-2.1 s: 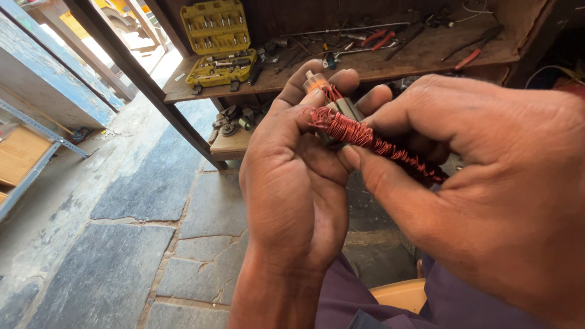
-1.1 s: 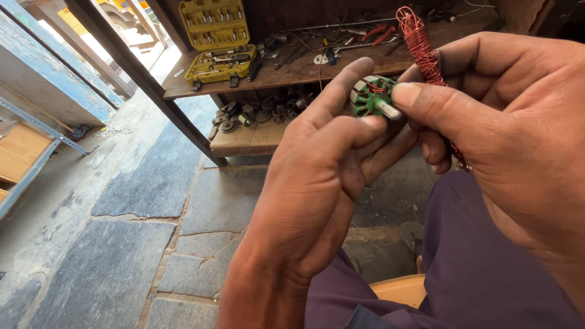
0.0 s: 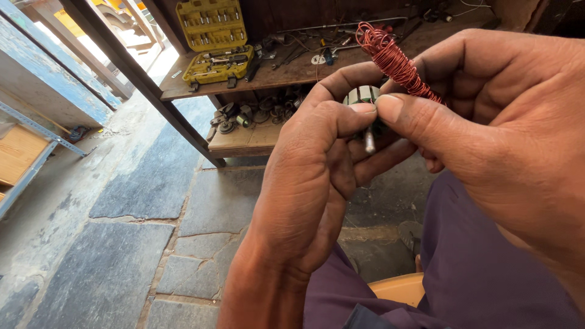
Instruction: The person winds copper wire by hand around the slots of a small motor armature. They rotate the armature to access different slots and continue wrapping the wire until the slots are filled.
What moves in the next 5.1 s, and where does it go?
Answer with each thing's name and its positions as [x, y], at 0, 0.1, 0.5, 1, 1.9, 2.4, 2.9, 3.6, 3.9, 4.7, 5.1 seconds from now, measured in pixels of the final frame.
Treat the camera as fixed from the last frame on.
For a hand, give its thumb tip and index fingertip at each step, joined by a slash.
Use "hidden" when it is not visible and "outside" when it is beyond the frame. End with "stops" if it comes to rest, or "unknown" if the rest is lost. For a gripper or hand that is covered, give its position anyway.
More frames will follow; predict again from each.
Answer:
small motor armature: [363, 102] [363, 102] [360, 101] [348, 104] [384, 112] [387, 113] [378, 105] [401, 114] [377, 110] [350, 143] [335, 149]
bundle of copper wire: [404, 73] [403, 72] [405, 73] [397, 78] [434, 44] [455, 37] [476, 39] [462, 37] [453, 62] [431, 75] [420, 89]
left hand: [352, 111]/[379, 74] [353, 106]/[379, 74] [359, 111]/[370, 68] [339, 109]/[333, 71] [377, 122]/[394, 74] [354, 118]/[415, 69] [331, 110]/[404, 76] [414, 141]/[386, 37] [398, 106]/[420, 68] [344, 96]/[370, 81] [338, 107]/[349, 92]
right hand: [388, 96]/[392, 84] [389, 97]/[394, 85] [393, 103]/[389, 87] [383, 117]/[381, 90] [402, 67]/[424, 38] [432, 37]/[439, 41] [438, 30]/[424, 55] [432, 49]/[429, 53] [410, 74]/[417, 71] [397, 89]/[402, 76] [371, 111]/[388, 102]

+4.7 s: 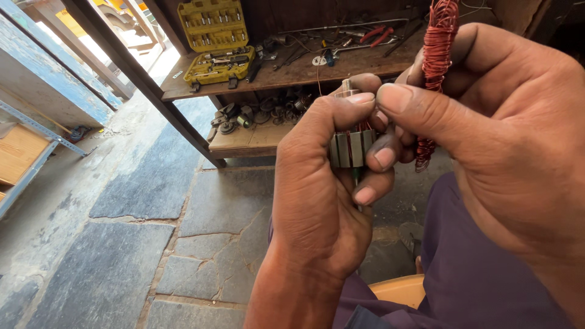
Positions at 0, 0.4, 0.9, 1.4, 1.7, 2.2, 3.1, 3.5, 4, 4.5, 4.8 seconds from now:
small motor armature: [353, 144] [338, 150] [331, 144] [326, 134] [327, 130] [330, 129] [318, 141] [330, 124] [351, 106] [357, 90] [361, 82]
bundle of copper wire: [434, 78] [422, 92] [409, 100] [379, 126] [377, 130] [365, 155] [337, 175] [378, 117] [397, 100] [403, 97] [409, 89]
left hand: [348, 98]/[373, 84] [341, 109]/[352, 94] [302, 99]/[332, 86] [291, 93]/[330, 71] [284, 88]/[323, 64] [304, 90]/[324, 72] [305, 115]/[307, 103] [297, 100]/[308, 75] [336, 73]/[329, 51] [334, 83]/[315, 48] [335, 83]/[342, 54]
right hand: [400, 91]/[405, 79] [374, 113]/[391, 104] [363, 127]/[377, 94] [353, 142]/[370, 105] [354, 141]/[374, 107] [348, 149]/[359, 120] [332, 174]/[344, 146] [357, 152]/[372, 111] [378, 145]/[380, 105] [375, 128]/[390, 90] [381, 118]/[389, 82]

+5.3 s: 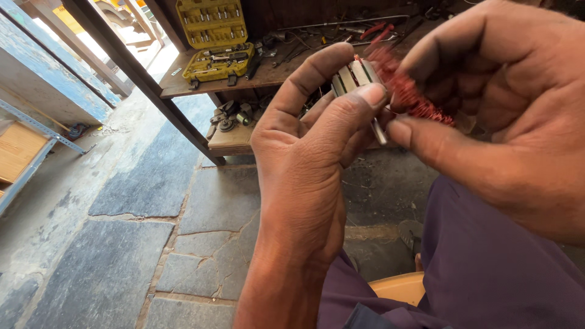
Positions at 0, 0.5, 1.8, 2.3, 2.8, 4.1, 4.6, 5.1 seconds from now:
small motor armature: [358, 84] [386, 87] [394, 117] [386, 122] [372, 136] [335, 129] [328, 122] [327, 127]
bundle of copper wire: [407, 91] [486, 40] [478, 35] [513, 50] [446, 51] [397, 104] [379, 112] [364, 138]
left hand: [367, 94]/[346, 52] [397, 106]/[381, 57] [392, 99]/[385, 99] [408, 111]/[395, 124] [354, 90]/[360, 90] [314, 100]/[332, 75] [301, 92]/[330, 70] [320, 97]/[318, 77]
right hand: [400, 120]/[404, 75] [441, 62]/[438, 53] [416, 58]/[428, 59] [428, 55]/[459, 57] [427, 77]/[427, 65] [371, 134]/[351, 121] [361, 148]/[349, 125] [351, 173]/[341, 137]

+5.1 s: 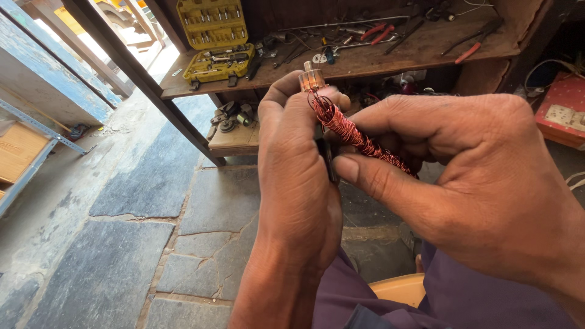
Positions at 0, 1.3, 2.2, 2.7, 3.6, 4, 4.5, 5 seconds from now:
small motor armature: [322, 128] [346, 97] [370, 98] [381, 105] [395, 114] [395, 124] [380, 143] [342, 135]
bundle of copper wire: [358, 139] [400, 94] [424, 64] [446, 51] [488, 40] [434, 12] [471, 39] [446, 60]
left hand: [314, 98]/[313, 77] [344, 96]/[350, 58] [359, 99]/[373, 66] [375, 106]/[387, 74] [375, 117]/[410, 66] [397, 110]/[401, 66] [378, 104]/[407, 82] [323, 95]/[361, 74]
right hand: [346, 174]/[336, 138] [374, 106]/[379, 90] [396, 81]/[404, 72] [413, 74]/[426, 63] [433, 51]/[449, 57] [443, 30]/[426, 68] [434, 48]/[427, 63] [398, 101]/[419, 62]

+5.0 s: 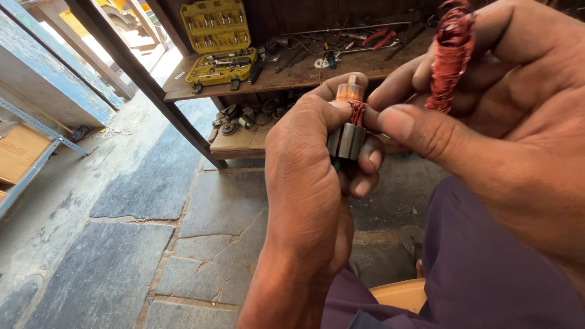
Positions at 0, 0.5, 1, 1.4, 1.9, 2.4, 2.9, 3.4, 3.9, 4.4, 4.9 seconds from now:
small motor armature: [346, 139] [341, 128] [334, 128] [327, 123] [311, 128] [312, 127] [333, 127] [360, 104] [371, 99] [372, 102] [386, 103]
bundle of copper wire: [448, 69] [402, 90] [381, 89] [377, 123] [350, 140] [362, 128] [399, 109] [427, 92] [440, 83] [443, 79] [459, 57]
left hand: [327, 100]/[364, 80] [326, 98]/[334, 71] [334, 91]/[339, 68] [316, 89]/[328, 79] [296, 88]/[309, 67] [296, 97]/[304, 71] [313, 92]/[329, 70] [367, 118]/[377, 56] [390, 118]/[359, 49] [386, 120]/[364, 56] [402, 125]/[385, 63]
right hand: [400, 107]/[422, 70] [393, 119]/[399, 76] [364, 137]/[388, 80] [351, 167]/[356, 129] [336, 182]/[330, 158] [351, 166]/[343, 145] [375, 134]/[385, 107] [395, 106]/[401, 87] [414, 102]/[412, 89] [417, 104]/[418, 87] [426, 87]/[434, 69]

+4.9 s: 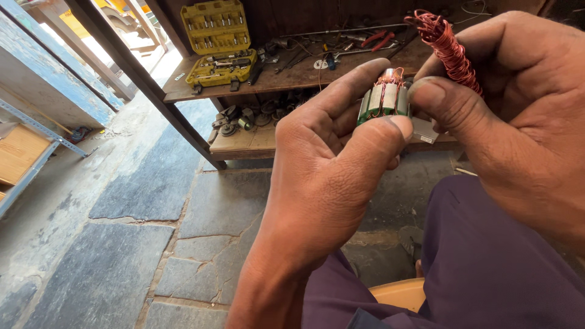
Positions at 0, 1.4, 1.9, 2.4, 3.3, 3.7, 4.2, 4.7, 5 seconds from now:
small motor armature: [384, 104] [395, 121] [391, 119] [385, 106] [390, 123] [393, 122] [389, 115] stops
bundle of copper wire: [455, 59] [476, 53] [478, 58] [488, 63] [496, 74] [503, 77] [500, 71] stops
left hand: [399, 126]/[383, 65] [387, 148]/[403, 56] [385, 112]/[378, 53] [396, 104]/[378, 40] [428, 123]/[388, 47] [421, 129]/[383, 50] [412, 121]/[375, 45] [413, 117]/[375, 40] [407, 111]/[376, 49]
right hand: [423, 88]/[431, 71] [453, 70]/[441, 73] [446, 70]/[432, 77] [430, 79]/[423, 90] [436, 92]/[426, 97] [429, 85]/[429, 91] [424, 80]/[420, 85] stops

